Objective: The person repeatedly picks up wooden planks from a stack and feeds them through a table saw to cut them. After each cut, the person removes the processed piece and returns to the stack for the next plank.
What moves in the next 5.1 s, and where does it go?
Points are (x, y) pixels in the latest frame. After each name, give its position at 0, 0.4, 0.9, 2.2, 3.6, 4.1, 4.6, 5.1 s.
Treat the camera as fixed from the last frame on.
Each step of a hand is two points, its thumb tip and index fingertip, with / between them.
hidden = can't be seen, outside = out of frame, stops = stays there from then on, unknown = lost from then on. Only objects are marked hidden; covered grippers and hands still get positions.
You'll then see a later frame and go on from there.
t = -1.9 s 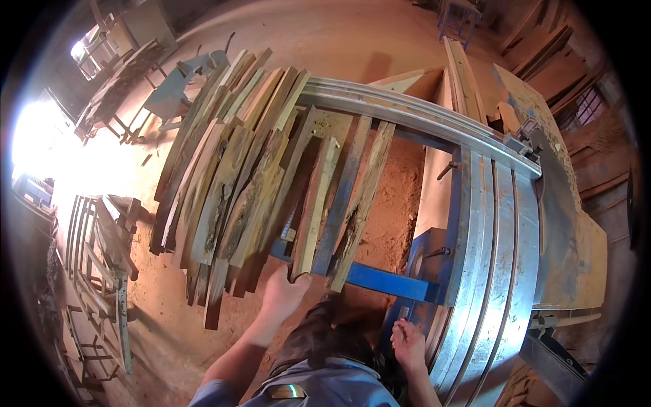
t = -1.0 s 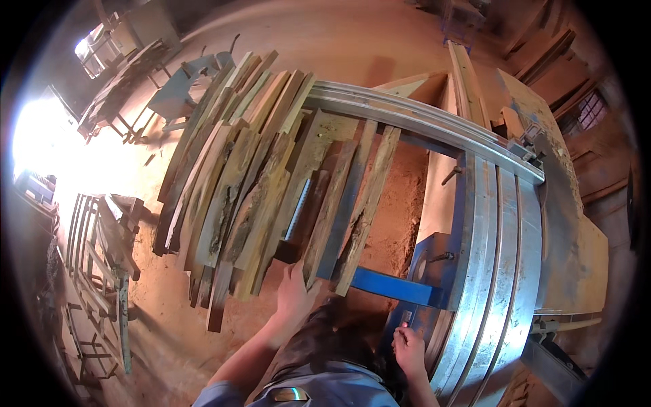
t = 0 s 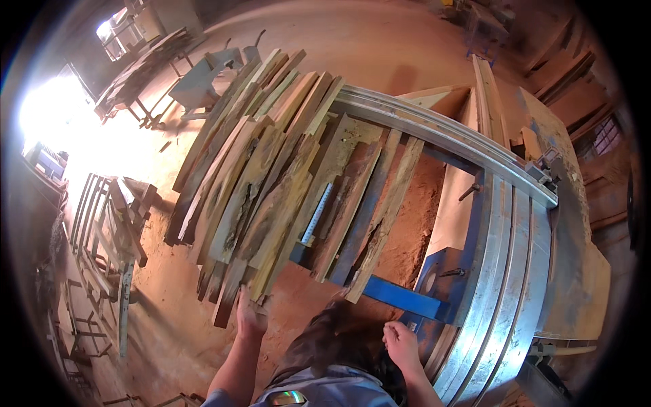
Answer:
bark-edged wooden plank: (279, 198) (279, 198) (298, 204) (367, 223) (318, 215) (468, 272) (502, 258) (518, 231)
yellowish wooden plank: (282, 237) (277, 235) (282, 224) (318, 202) (386, 159) stops
metal sliding saw table with fence: (507, 273) (507, 273) (507, 273) (507, 273) (507, 273) (507, 273) (507, 273) (495, 301)
left hand: (245, 287)/(253, 279) (254, 289)/(256, 283) (276, 302)/(262, 289) (295, 259)/(309, 263) (258, 329)/(274, 318) (354, 325)/(354, 290) (444, 281)/(439, 283) (480, 228)/(471, 216)
right hand: (384, 330)/(384, 327) (307, 282)/(317, 264) (278, 216)/(307, 221) (367, 233)/(379, 219) (351, 243)/(357, 231) (451, 269)/(441, 263) (444, 302)/(447, 296) (386, 299)/(396, 303)

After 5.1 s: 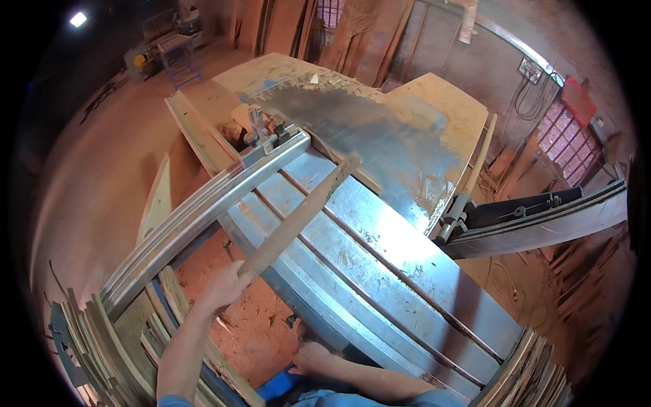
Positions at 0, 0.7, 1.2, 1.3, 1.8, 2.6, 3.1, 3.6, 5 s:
bark-edged wooden plank: (285, 232) (275, 209) (280, 195) (280, 194) (281, 182) (275, 184) (276, 185) (281, 180) (280, 191)
metal sliding saw table with fence: (356, 270) (350, 256) (351, 251) (345, 252) (342, 249) (333, 234) stops
left hand: (255, 277)/(245, 272) (260, 232)/(250, 210) (266, 220)/(254, 203) (265, 218)/(254, 201) (267, 203)/(256, 190) (277, 196)/(260, 177) (276, 196)/(265, 191) (258, 206)/(253, 197) (217, 250)/(209, 241)
right hand: (291, 373)/(304, 362) (292, 377)/(300, 365) (293, 382)/(303, 372) (292, 383)/(302, 373) (288, 382)/(300, 374) (312, 272)/(312, 267) (305, 220)/(304, 220) (284, 198)/(291, 193) (293, 186)/(290, 199)

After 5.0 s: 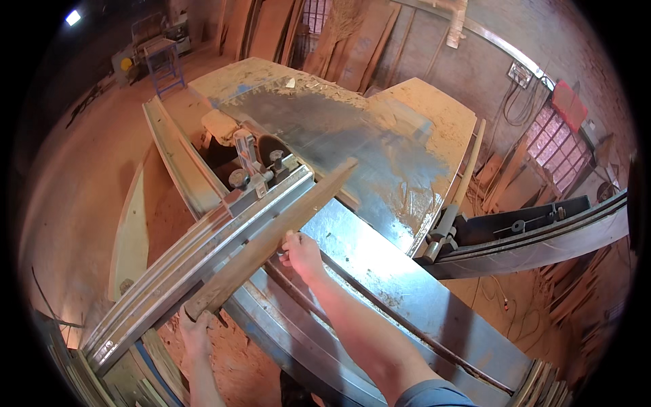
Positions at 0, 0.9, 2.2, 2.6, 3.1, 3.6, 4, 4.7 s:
bark-edged wooden plank: (273, 236) (268, 235) (269, 222) (268, 221) (266, 220) (259, 225) (258, 231) (308, 325)
metal sliding saw table with fence: (346, 297) (346, 297) (338, 283) (338, 282) (340, 284) (344, 283) (354, 286) (362, 308)
left hand: (205, 310)/(194, 298) (193, 304)/(196, 300) (232, 269)/(205, 236) (231, 267)/(205, 236) (232, 265)/(204, 234) (230, 264)/(207, 234) (209, 301)/(197, 288) outside/(313, 405)
right hand: (289, 231)/(285, 244) (285, 231)/(285, 243) (264, 229)/(290, 222) (262, 228)/(290, 220) (263, 226)/(289, 217) (267, 223)/(286, 219) (271, 228)/(280, 225) (312, 289)/(297, 309)

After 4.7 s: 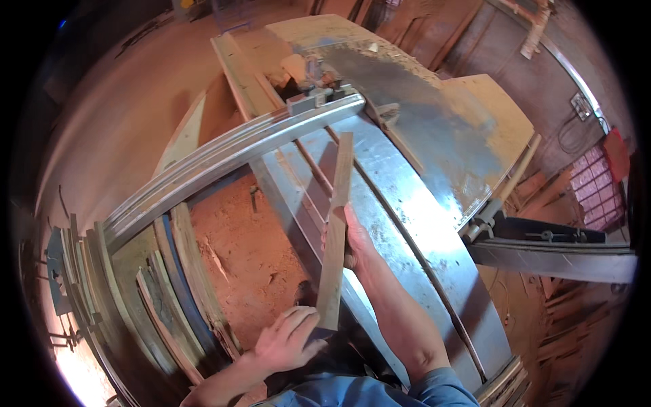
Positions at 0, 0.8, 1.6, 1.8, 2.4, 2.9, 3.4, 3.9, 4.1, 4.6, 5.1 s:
bark-edged wooden plank: (337, 229) (335, 257) (322, 221) (323, 224) (323, 181) (320, 156) (324, 147) (323, 145) (322, 142) (330, 138) (325, 145)
metal sliding saw table with fence: (387, 234) (387, 234) (376, 244) (378, 247) (373, 242) (381, 232) (383, 226) stops
left hand: (318, 337)/(313, 311) (290, 279)/(289, 255) (289, 277)/(287, 263) (288, 274)/(293, 267) (303, 221)/(292, 211) (314, 173)/(302, 155) (324, 161)/(313, 143) (322, 157)/(311, 138) (320, 155)/(303, 132) (312, 156)/(305, 127) (315, 158)/(314, 139)
right hand: (349, 201)/(329, 218) (340, 290)/(342, 265) (284, 344)/(299, 330) (284, 346)/(299, 332) (284, 355)/(293, 339) (290, 362)/(297, 348) (303, 359)/(302, 351) (305, 360)/(300, 351) (303, 361)/(298, 352) (324, 232)/(325, 224) (332, 156)/(339, 159)

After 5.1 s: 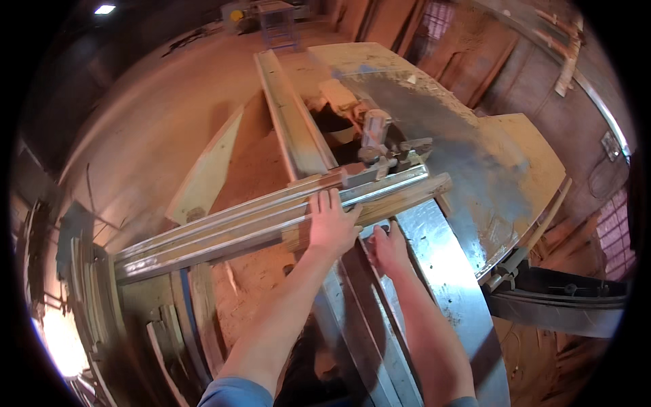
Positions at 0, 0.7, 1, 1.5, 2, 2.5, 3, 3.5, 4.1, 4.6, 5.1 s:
bark-edged wooden plank: (368, 213) (380, 203) (378, 200) (377, 197) (363, 198) (351, 203) (389, 261) (492, 211) (515, 213) (525, 316) (486, 353)
small wood offcuts: (418, 147) (418, 147) (418, 147) (418, 147) (418, 147) (418, 147) (418, 147) (418, 147) (447, 209) (471, 260) (443, 241)
metal sliding saw table with fence: (417, 297) (407, 294) (405, 291) (405, 289) (407, 288) (413, 287) (406, 304) stops
left hand: (356, 227)/(357, 205) (341, 218)/(350, 202) (341, 217)/(347, 200) (339, 215)/(346, 198) (334, 222)/(336, 200) (272, 227)/(277, 231) (334, 329)/(334, 311) (346, 356)/(345, 341) (337, 353)/(333, 339) (455, 313)/(448, 286) (482, 270)/(465, 243)
right hand: (375, 227)/(380, 227) (355, 211)/(381, 214) (353, 209)/(379, 211) (352, 208)/(379, 208) (353, 209)/(372, 209) (350, 231)/(362, 225) (365, 287)/(355, 287) (492, 246)/(499, 242) (527, 227)/(519, 206) (523, 355)/(534, 333) (471, 394)/(475, 376)

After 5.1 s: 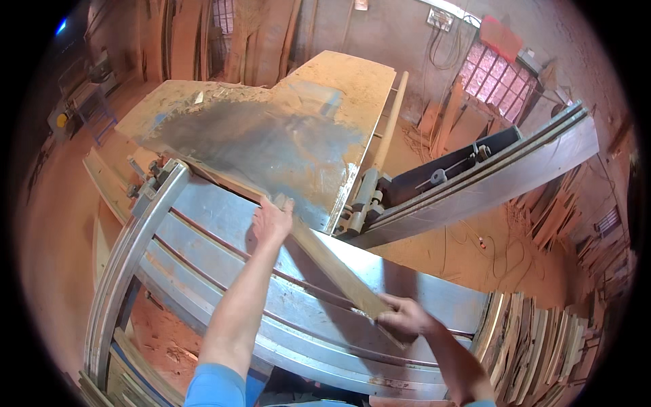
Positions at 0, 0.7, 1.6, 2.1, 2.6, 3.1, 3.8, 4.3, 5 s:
bark-edged wooden plank: (341, 275) (405, 336) (437, 341) (420, 330) (434, 340) stops
small wood offcuts: (278, 203) (277, 229) (255, 375) (242, 405) outside outside outside hidden hidden
left hand: (295, 205)/(265, 196) (286, 241)/(281, 224) (260, 384)/(262, 363) outside/(248, 404) outside outside unknown
right hand: (380, 318)/(377, 297) (435, 381)/(402, 384) (453, 362)/(423, 364) (417, 371)/(421, 364) outside outside outside outside outside

